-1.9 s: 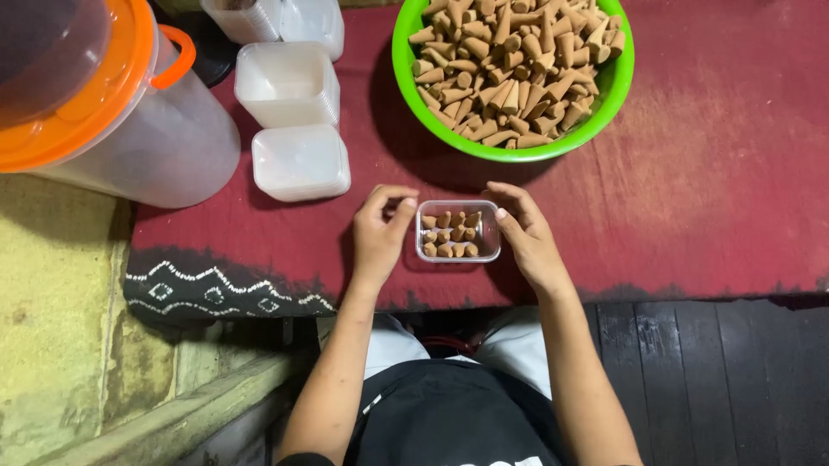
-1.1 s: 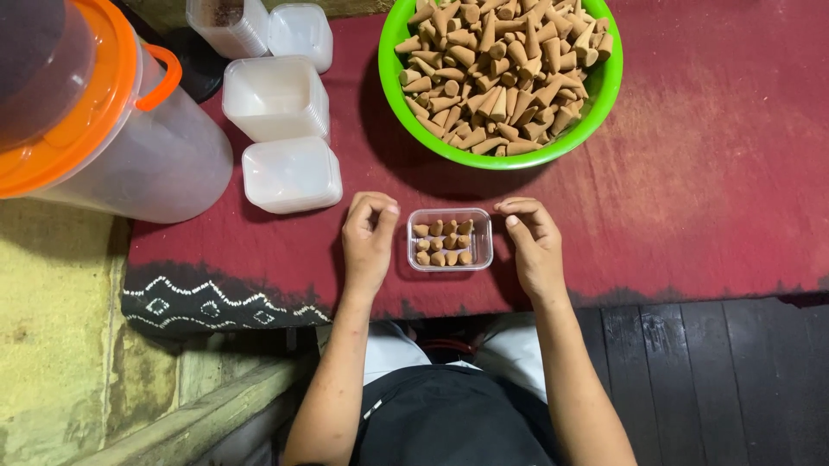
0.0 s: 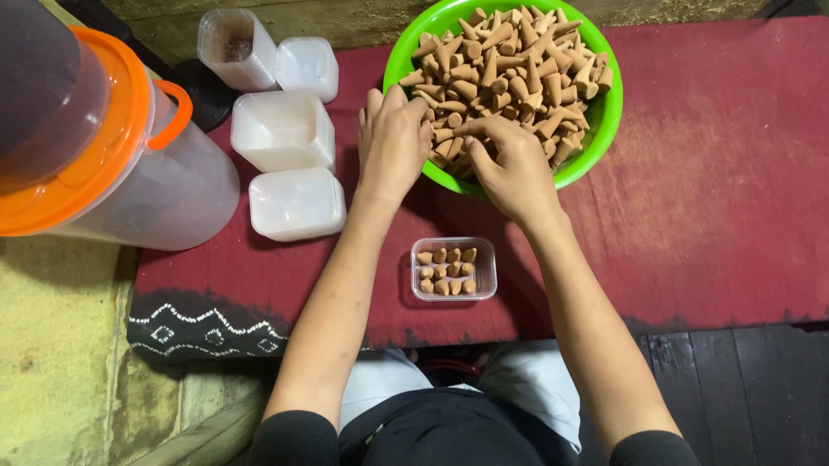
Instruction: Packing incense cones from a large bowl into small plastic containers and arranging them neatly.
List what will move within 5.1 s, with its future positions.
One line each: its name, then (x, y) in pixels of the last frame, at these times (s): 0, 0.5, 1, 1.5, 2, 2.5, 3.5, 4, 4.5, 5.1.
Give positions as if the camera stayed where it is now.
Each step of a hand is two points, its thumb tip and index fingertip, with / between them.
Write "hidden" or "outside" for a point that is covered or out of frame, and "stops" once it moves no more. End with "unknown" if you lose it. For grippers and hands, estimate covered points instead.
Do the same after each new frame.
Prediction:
brown incense cone: hidden (449, 168) (458, 204) (445, 222) (433, 238) (431, 246) (427, 254) stops
left hand: (425, 128)/(424, 125) (451, 157)/(452, 149) (438, 213)/(435, 204) (429, 221)/(431, 211) (426, 239)/(424, 233) (427, 250)/(425, 248) (425, 254)/(421, 257) (413, 259)/(426, 254) (420, 261)/(426, 254) (423, 268)/(425, 253)
right hand: (470, 134)/(456, 125) (445, 170)/(444, 143) (456, 211)/(460, 186) (454, 236)/(458, 224) (438, 250)/(438, 238) (436, 254)/(436, 245) (451, 253)/(447, 238) (459, 261)/(458, 257) (454, 263)/(447, 255) (454, 262)/(451, 256)

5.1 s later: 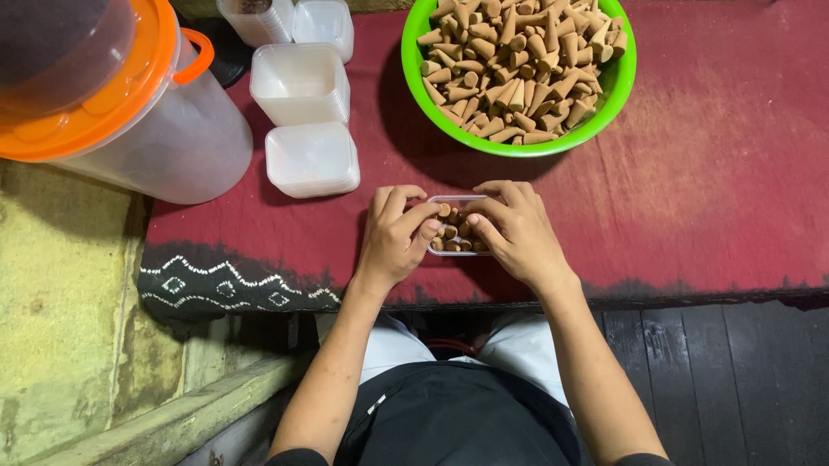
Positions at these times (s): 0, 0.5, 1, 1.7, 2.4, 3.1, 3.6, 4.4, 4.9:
left hand: (439, 221)/(439, 210) (442, 236)/(443, 208) (441, 238)/(444, 209) (436, 235)/(441, 209) (427, 227)/(433, 199) (436, 238)/(442, 215) stops
right hand: (470, 216)/(465, 213) (466, 220)/(464, 211) (468, 222)/(467, 213) (469, 222)/(464, 209) (505, 205)/(484, 188) (497, 207)/(480, 192) (498, 209)/(480, 192) (504, 209)/(475, 212) (504, 211)/(474, 209)

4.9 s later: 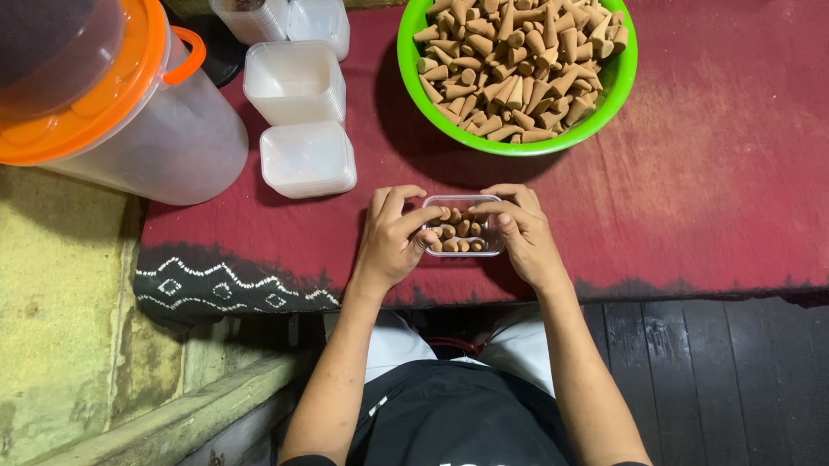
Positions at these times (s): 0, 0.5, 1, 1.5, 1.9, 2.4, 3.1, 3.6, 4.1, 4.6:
right hand: (503, 212)/(473, 210) (501, 215)/(472, 210) (500, 218)/(470, 212) (481, 232)/(462, 204) (508, 233)/(495, 206) (481, 228)/(485, 221) (487, 235)/(489, 221) (490, 214)/(485, 209) (469, 208)/(456, 208) (456, 217)/(453, 208)

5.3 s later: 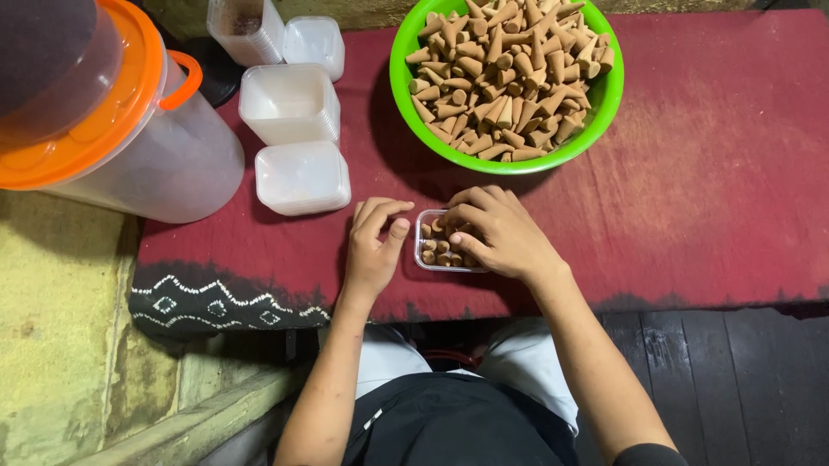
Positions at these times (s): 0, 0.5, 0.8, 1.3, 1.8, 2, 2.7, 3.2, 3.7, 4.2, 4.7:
brown incense cone: hidden hidden hidden hidden hidden hidden (458, 140) (444, 205) (432, 230) (437, 227) (439, 227)
left hand: (406, 219)/(412, 206) (421, 226)/(422, 211) (411, 219)/(411, 205) (422, 156)/(424, 173) (462, 111)/(457, 92) (464, 106)/(456, 95) (449, 141)/(448, 125) (437, 209)/(430, 193) (426, 233)/(423, 228) (435, 234)/(434, 233) (439, 237)/(436, 237)
right hand: (447, 237)/(447, 224) (452, 233)/(446, 222) (491, 212)/(477, 205) (529, 142)/(514, 132) (498, 103)/(493, 97) (492, 101)/(488, 97) (475, 141)/(473, 133) (459, 215)/(458, 208) (462, 232)/(458, 222) stops

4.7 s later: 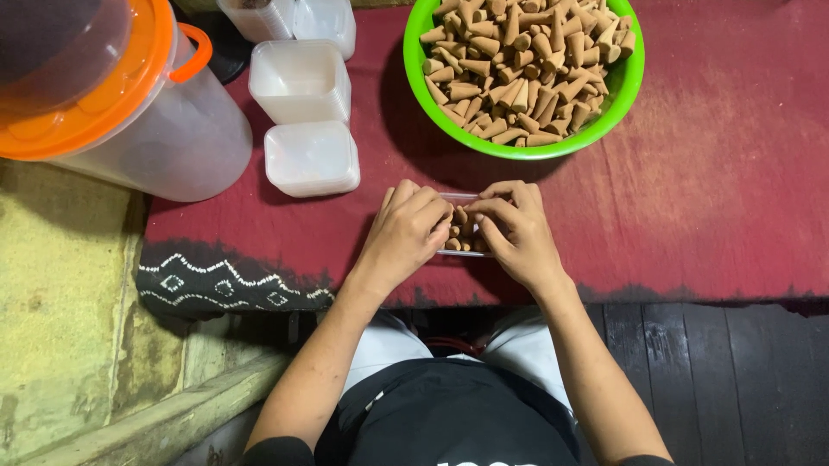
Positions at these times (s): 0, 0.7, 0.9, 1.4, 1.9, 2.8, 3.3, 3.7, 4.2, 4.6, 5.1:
left hand: (448, 220)/(445, 220) (447, 221)/(440, 226) (446, 222)/(440, 225) (431, 219)/(442, 218) (429, 222)/(441, 219) (443, 228)/(445, 216) (426, 221)/(437, 219) (418, 213)/(433, 213) (425, 214)/(433, 211) (431, 217)/(433, 208) (423, 217)/(431, 209)

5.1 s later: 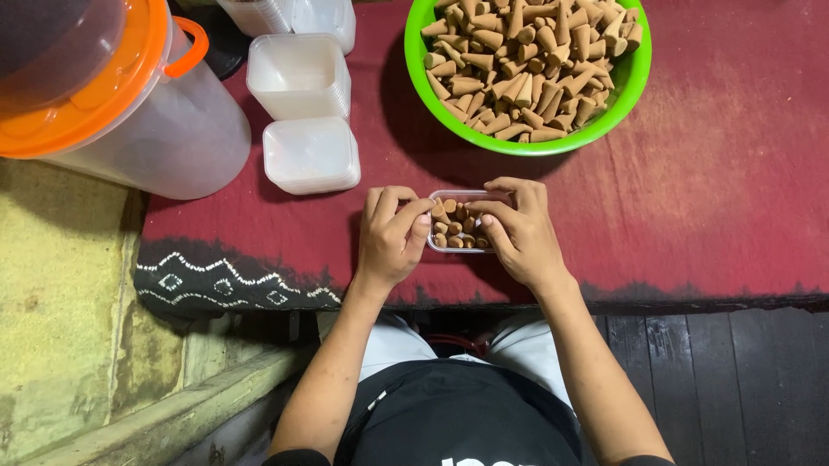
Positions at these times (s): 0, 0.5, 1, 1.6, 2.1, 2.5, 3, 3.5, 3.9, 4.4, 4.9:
left hand: (425, 215)/(432, 207) (431, 220)/(437, 215) (441, 226)/(439, 208) (434, 232)/(438, 207) (439, 221)/(436, 208) (434, 222)/(440, 210) (426, 214)/(429, 200) (422, 208)/(425, 198) (416, 202)/(420, 195) (413, 197)/(407, 217) (426, 137)/(432, 146)
right hand: (485, 215)/(472, 207) (486, 215)/(472, 207) (486, 216)/(471, 209) (487, 217)/(470, 209) (486, 218)/(472, 210) (483, 221)/(473, 211) (518, 208)/(495, 186) (509, 204)/(502, 184) (515, 200)/(504, 181) (527, 198)/(530, 200) (541, 163)/(534, 153)

